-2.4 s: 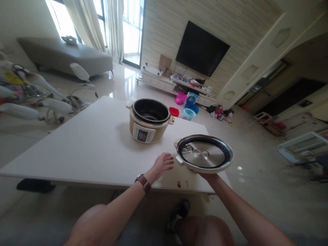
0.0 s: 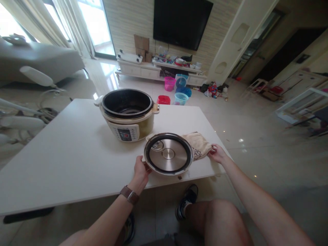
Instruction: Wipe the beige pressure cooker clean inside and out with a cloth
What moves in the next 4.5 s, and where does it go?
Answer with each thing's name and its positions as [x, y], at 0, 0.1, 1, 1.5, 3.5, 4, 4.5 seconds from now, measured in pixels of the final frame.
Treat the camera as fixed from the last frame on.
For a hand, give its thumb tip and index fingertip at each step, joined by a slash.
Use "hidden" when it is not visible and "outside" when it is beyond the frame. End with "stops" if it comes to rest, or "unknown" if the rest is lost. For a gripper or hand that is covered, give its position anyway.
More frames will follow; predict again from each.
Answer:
pressure cooker lid: [168, 154] [168, 154] [168, 154] [167, 154] [178, 150] [177, 150] [173, 150]
beige patterned cloth: [198, 145] [198, 145] [183, 144] [166, 143] [173, 118] [169, 119] [176, 131]

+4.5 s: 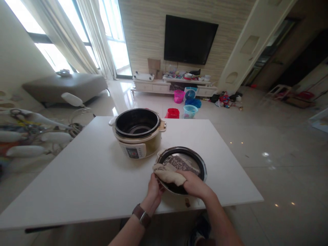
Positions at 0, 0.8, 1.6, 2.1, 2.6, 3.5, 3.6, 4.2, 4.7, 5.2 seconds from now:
pressure cooker lid: [181, 170] [181, 169] [182, 171] [179, 168] [174, 166] [175, 165] stops
beige patterned cloth: [177, 166] [177, 165] [210, 154] [176, 164] [199, 157] [207, 159] [210, 159] [188, 174] [185, 151] [177, 153]
left hand: [158, 173]/[162, 174] [160, 172]/[162, 174] [160, 162]/[162, 168] [155, 158]/[158, 163] [152, 158]/[155, 160] [154, 156]/[156, 159] [153, 157]/[156, 160] [155, 157]/[158, 160] stops

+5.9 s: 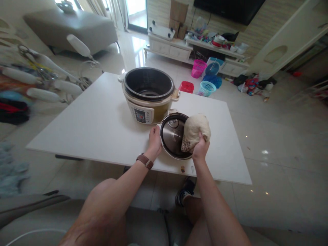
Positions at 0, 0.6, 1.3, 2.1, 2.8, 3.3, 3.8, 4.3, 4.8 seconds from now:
beige patterned cloth: [196, 131] [179, 130] [199, 134] [179, 145] [195, 126] [182, 125] [175, 140] [205, 130] [177, 141]
right hand: [200, 132]/[197, 129] [173, 138]/[171, 131] [208, 132]/[205, 128] [182, 143]/[178, 140] [192, 132]/[192, 126] [174, 138]/[172, 127] [177, 148]/[172, 147] [214, 132]/[215, 128] [178, 146]/[174, 145]

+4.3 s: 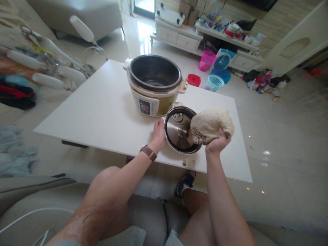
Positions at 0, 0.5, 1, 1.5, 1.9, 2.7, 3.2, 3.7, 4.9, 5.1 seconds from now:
beige patterned cloth: [211, 125] [180, 135] [180, 141] [193, 143] [241, 132] [204, 144] [202, 123] [181, 138] [186, 127] [181, 134]
left hand: [162, 118]/[164, 123] [163, 117]/[165, 121] [165, 118]/[167, 122] [165, 119]/[167, 122] [166, 119]/[168, 122] [168, 119]/[170, 122] [170, 119]/[171, 122] [169, 119]/[170, 122] [170, 119]/[171, 122] [167, 118]/[168, 122]
right hand: [221, 128]/[221, 124] [181, 140]/[177, 139] [183, 143]/[178, 140] [204, 139]/[202, 135] [245, 139]/[250, 132] [210, 135]/[207, 133] [201, 127]/[201, 119] [186, 141]/[182, 136] [182, 139]/[178, 129] [180, 142]/[176, 142]

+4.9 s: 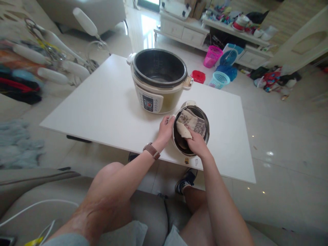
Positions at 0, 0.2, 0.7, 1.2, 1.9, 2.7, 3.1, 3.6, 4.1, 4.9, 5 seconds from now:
beige patterned cloth: [190, 124] [184, 132] [217, 127] [199, 120] [220, 128] [191, 133] [209, 132] [220, 129] [192, 119] stops
left hand: [174, 116]/[174, 119] [171, 115]/[171, 119] [169, 114]/[169, 120] [171, 116]/[172, 120] [173, 116]/[174, 119] [175, 119]/[176, 121] [181, 122]/[179, 123] [179, 120]/[178, 122] [180, 119]/[179, 122] [180, 119]/[181, 119] [180, 119]/[181, 119]
right hand: [185, 137]/[182, 127] [184, 140]/[179, 140] [229, 130]/[232, 124] [190, 127]/[189, 120] [210, 122]/[207, 117] [193, 128]/[190, 127] [220, 128]/[219, 124] [232, 130]/[232, 125] [187, 128]/[186, 121] [186, 130]/[183, 122] [186, 130]/[183, 122]

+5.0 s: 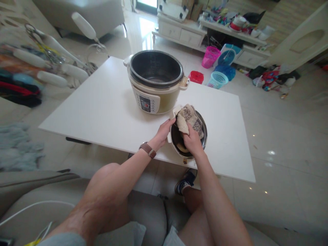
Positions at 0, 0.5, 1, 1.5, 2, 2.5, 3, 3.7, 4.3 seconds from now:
beige patterned cloth: [189, 120] [193, 120] [188, 120] [188, 130] [231, 122] [198, 126] [184, 138] [213, 128] [186, 121]
left hand: [177, 119]/[178, 119] [179, 125]/[174, 118] [176, 123]/[174, 120] [170, 120]/[171, 121] [174, 125]/[171, 120] [177, 122]/[174, 117] [177, 122]/[174, 119] [176, 124]/[172, 122] [174, 120]/[173, 121]
right hand: [183, 130]/[181, 122] [186, 128]/[185, 122] [183, 131]/[180, 124] [198, 127]/[194, 124] [229, 128]/[233, 120] [190, 130]/[188, 130] [183, 142]/[180, 142] [216, 125]/[219, 122] [181, 132]/[178, 127]

